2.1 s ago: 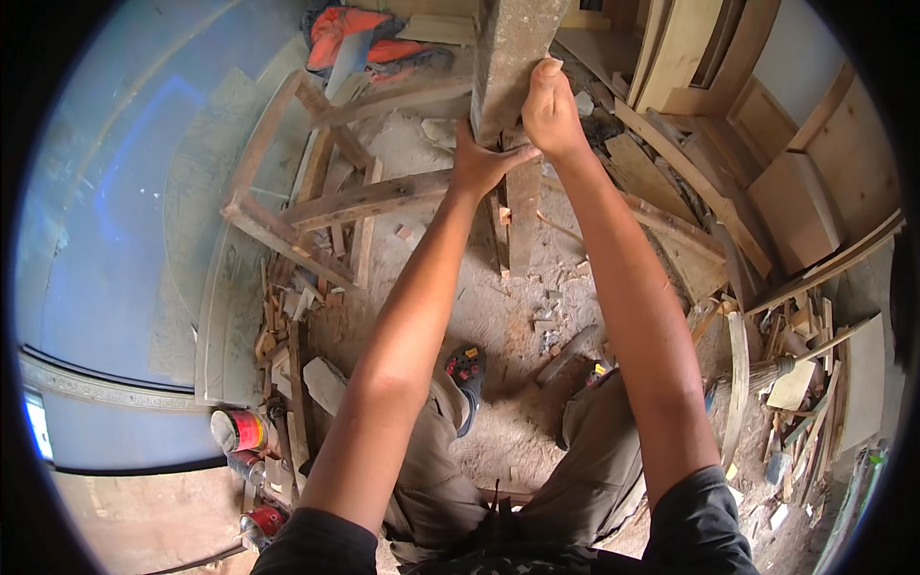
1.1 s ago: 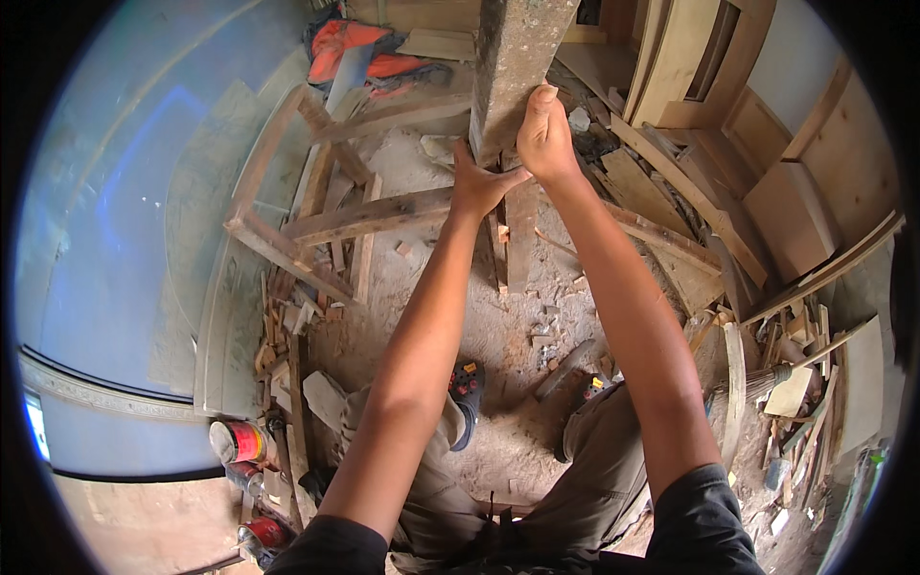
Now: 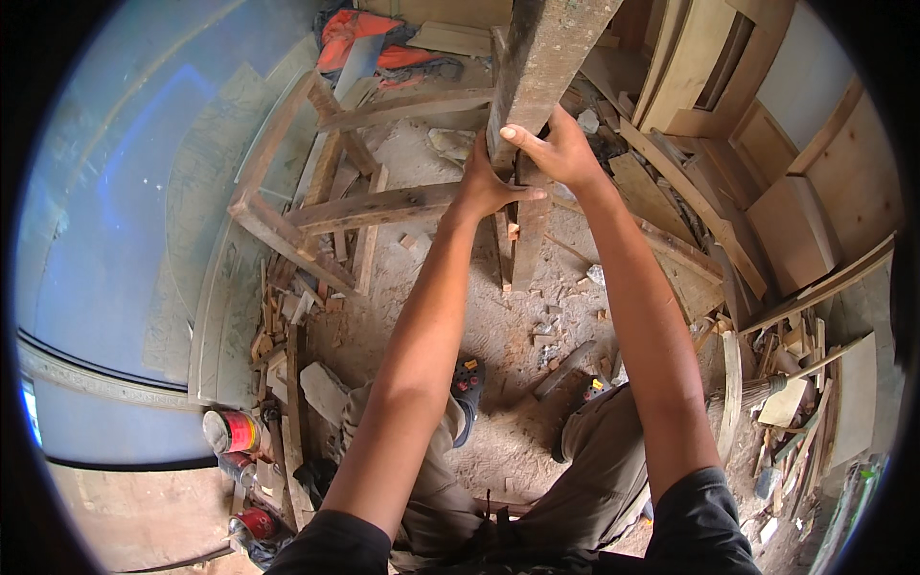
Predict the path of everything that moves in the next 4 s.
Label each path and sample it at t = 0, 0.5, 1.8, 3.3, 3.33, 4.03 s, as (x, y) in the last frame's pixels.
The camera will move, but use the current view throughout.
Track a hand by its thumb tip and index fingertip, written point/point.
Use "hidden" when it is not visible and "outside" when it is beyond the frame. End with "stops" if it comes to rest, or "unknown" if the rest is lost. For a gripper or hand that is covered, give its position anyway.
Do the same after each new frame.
notched wooden beam: (540, 72) (461, 63) (227, 261) (528, 296) (515, 289) (503, 296)
left hand: (540, 193)/(493, 127) (480, 131)/(458, 118) (279, 226)/(255, 190) (254, 254)/(333, 166) (269, 249)/(342, 168) (395, 298)/(399, 237)
right hand: (498, 133)/(519, 99) (546, 92)/(538, 76) (375, 314)/(382, 186) (633, 329)/(641, 318) (607, 351)/(616, 346) (539, 391)/(537, 397)

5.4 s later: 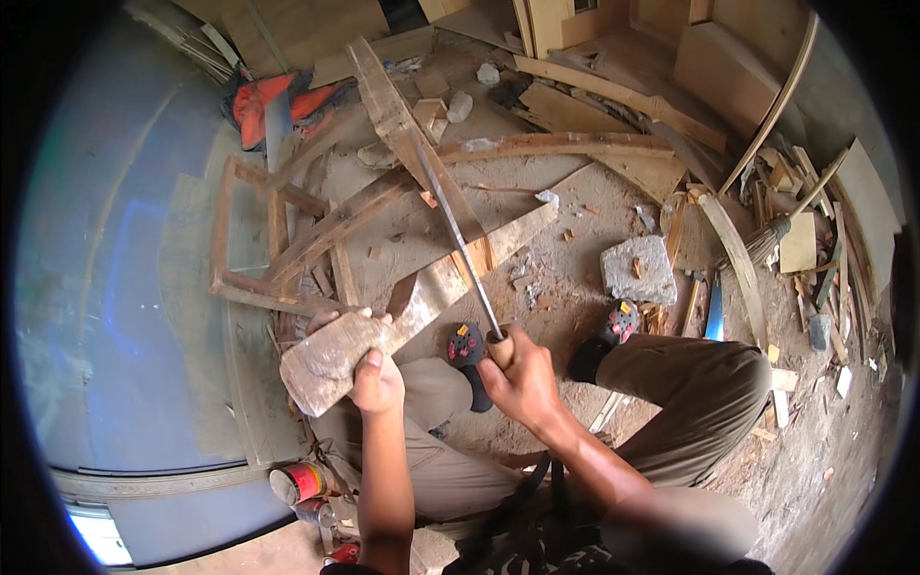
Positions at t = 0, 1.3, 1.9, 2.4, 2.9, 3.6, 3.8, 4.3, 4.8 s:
notched wooden beam: (428, 292) (438, 290) (436, 292) (451, 301) (449, 307) (457, 303) (472, 298) (481, 311) (488, 312)
machete with wooden handle: (466, 259) (474, 267) (588, 196) (728, 223) (546, 337) (505, 224) (534, 312) (519, 280) (522, 274)
left hand: (370, 349)/(324, 310) (388, 346)/(345, 305) (390, 344)/(347, 308) (415, 360)/(369, 315) (419, 364)/(370, 322) (418, 350)/(367, 311) (428, 352)/(371, 314) (447, 356)/(395, 317) (462, 365)/(413, 321)
right hand: (491, 360)/(499, 348) (502, 357)/(510, 349) (535, 347)/(539, 340) (532, 356)/(539, 348) (531, 358)/(538, 351) (525, 363)/(532, 352) (536, 355)/(543, 350) (539, 364)/(545, 360) (544, 365)/(550, 364)

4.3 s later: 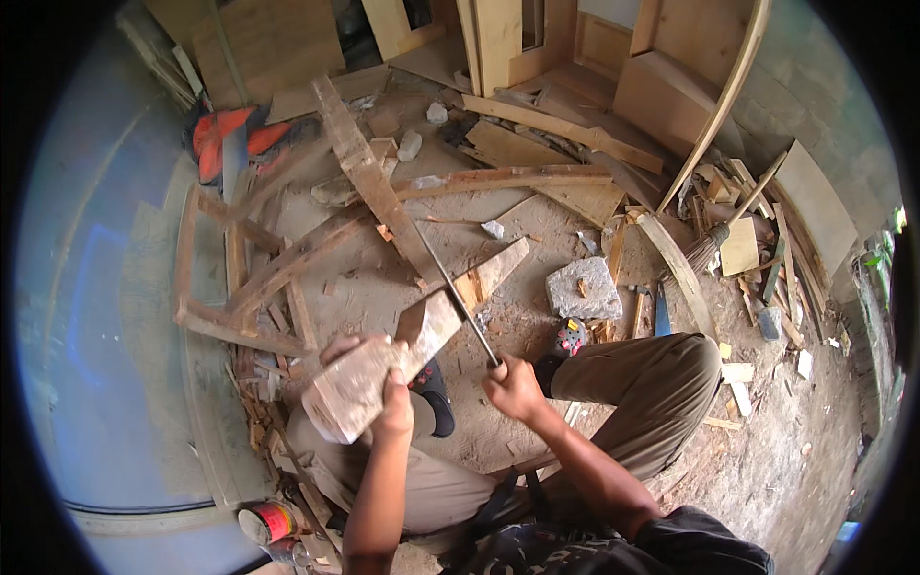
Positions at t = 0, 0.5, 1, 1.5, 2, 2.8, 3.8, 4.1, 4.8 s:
notched wooden beam: (430, 323) (436, 322) (431, 320) (446, 317) (438, 314) (446, 307) (434, 311) (434, 312) (469, 309)
machete with wooden handle: (460, 302) (462, 296) (479, 288) (486, 261) (528, 221) (485, 243) (591, 197) (480, 294) (592, 339)
left hand: (403, 366)/(352, 336) (418, 371)/(370, 337) (414, 373)/(373, 341) (422, 369)/(385, 334) (420, 362)/(376, 327) (413, 347)/(374, 317) (407, 341)/(357, 309) (395, 349)/(336, 314) (436, 347)/(385, 309)
right hand: (488, 377)/(492, 373) (492, 377)/(498, 376) (500, 381)/(505, 375) (505, 390)/(509, 384) (511, 372)/(514, 361) (511, 362)/(515, 360) (521, 358)/(526, 350) (507, 370)/(515, 365) (538, 367)/(543, 366)

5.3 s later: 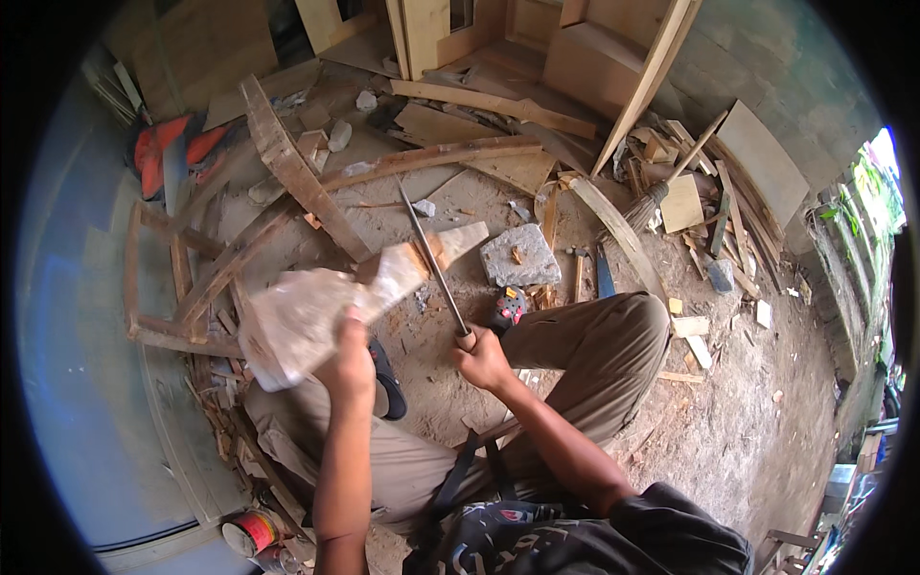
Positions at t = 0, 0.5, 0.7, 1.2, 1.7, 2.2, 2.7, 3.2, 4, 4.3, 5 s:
notched wooden beam: (388, 279) (355, 332) (333, 324) (331, 294) (354, 265) (326, 250) (320, 251) (325, 245) (322, 253) (324, 259) (328, 252)
machete with wooden handle: (434, 269) (456, 279) (456, 287) (445, 296) (400, 237) (564, 185) (479, 210) (400, 255) (578, 201) (385, 216) (447, 285)
left hand: (349, 315)/(301, 276) (244, 448)/(218, 351) (204, 432)/(210, 352) (187, 356)/(201, 304) (249, 340)/(262, 295) (219, 331)/(240, 282) (218, 347)/(230, 292) (231, 352)/(247, 294) (271, 353)/(286, 290) (268, 367)/(282, 305) (276, 355)/(297, 296)
right hand: (454, 348)/(457, 341) (469, 358)/(481, 356) (465, 352)/(482, 363) (464, 364)/(474, 361) (426, 326)/(413, 327) (453, 277)/(418, 274) (408, 281)/(398, 290) (412, 284)/(405, 299) (471, 254)/(438, 285) (426, 289)/(432, 319) (443, 284)/(437, 312)

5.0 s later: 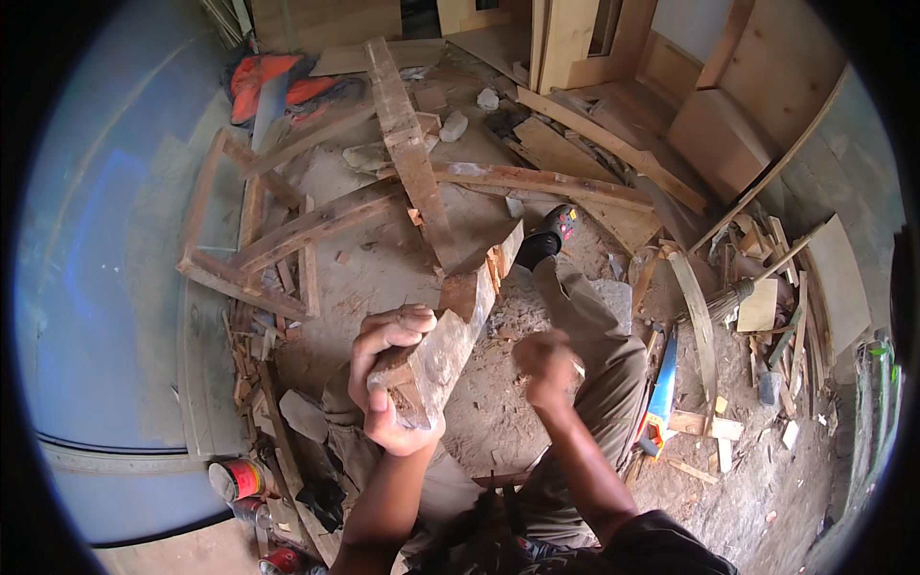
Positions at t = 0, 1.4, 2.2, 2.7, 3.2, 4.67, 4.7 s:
notched wooden beam: (463, 302) (459, 288) (461, 295) (467, 294) (460, 288) (441, 290) (445, 289)
machete with wooden handle: (546, 342) (664, 333) (543, 236) (582, 205) (679, 252) (583, 302) (501, 314)
left hand: (372, 406)/(407, 334) (354, 384)/(386, 313) (336, 393)/(364, 323) (342, 402)/(370, 328) (334, 400)/(359, 322) (308, 388)/(337, 320) (308, 386)/(338, 320)
right hand: (545, 343)/(525, 364) (564, 361)/(524, 359) (536, 337)/(509, 362) (557, 340)/(520, 355) (595, 331)/(549, 359) (531, 324)/(509, 353) (514, 328)/(501, 359)

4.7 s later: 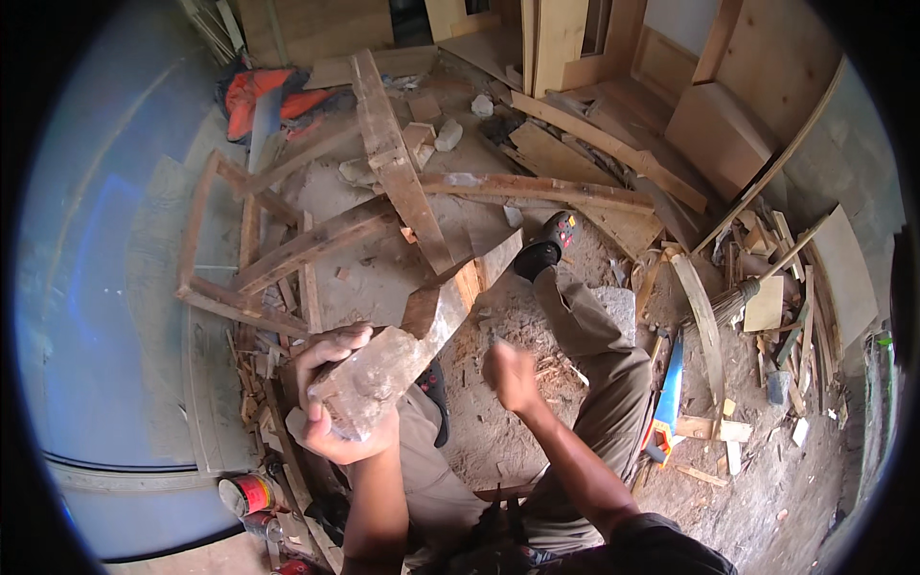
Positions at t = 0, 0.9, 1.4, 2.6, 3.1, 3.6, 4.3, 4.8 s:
notched wooden beam: (431, 316) (424, 317) (438, 307) (424, 321) (422, 310) (402, 304) (414, 278) (410, 281)
machete with wooden handle: (496, 331) (686, 330) (526, 344) (469, 281) (477, 256) (460, 298) (481, 285) (484, 292)
left hand: (302, 417)/(327, 351) (317, 408)/(348, 339) (304, 399)/(333, 330) (297, 412)/(320, 342) (294, 394)/(320, 332) (269, 372)/(298, 313) (251, 326)/(299, 257) (250, 333)/(309, 265)
right hand: (509, 345)/(498, 375) (558, 370)/(514, 366) (536, 377)/(509, 371) (490, 361)/(487, 391) (494, 350)/(489, 381) (472, 373)/(484, 365) (479, 343)/(484, 335) (482, 348)/(489, 337)

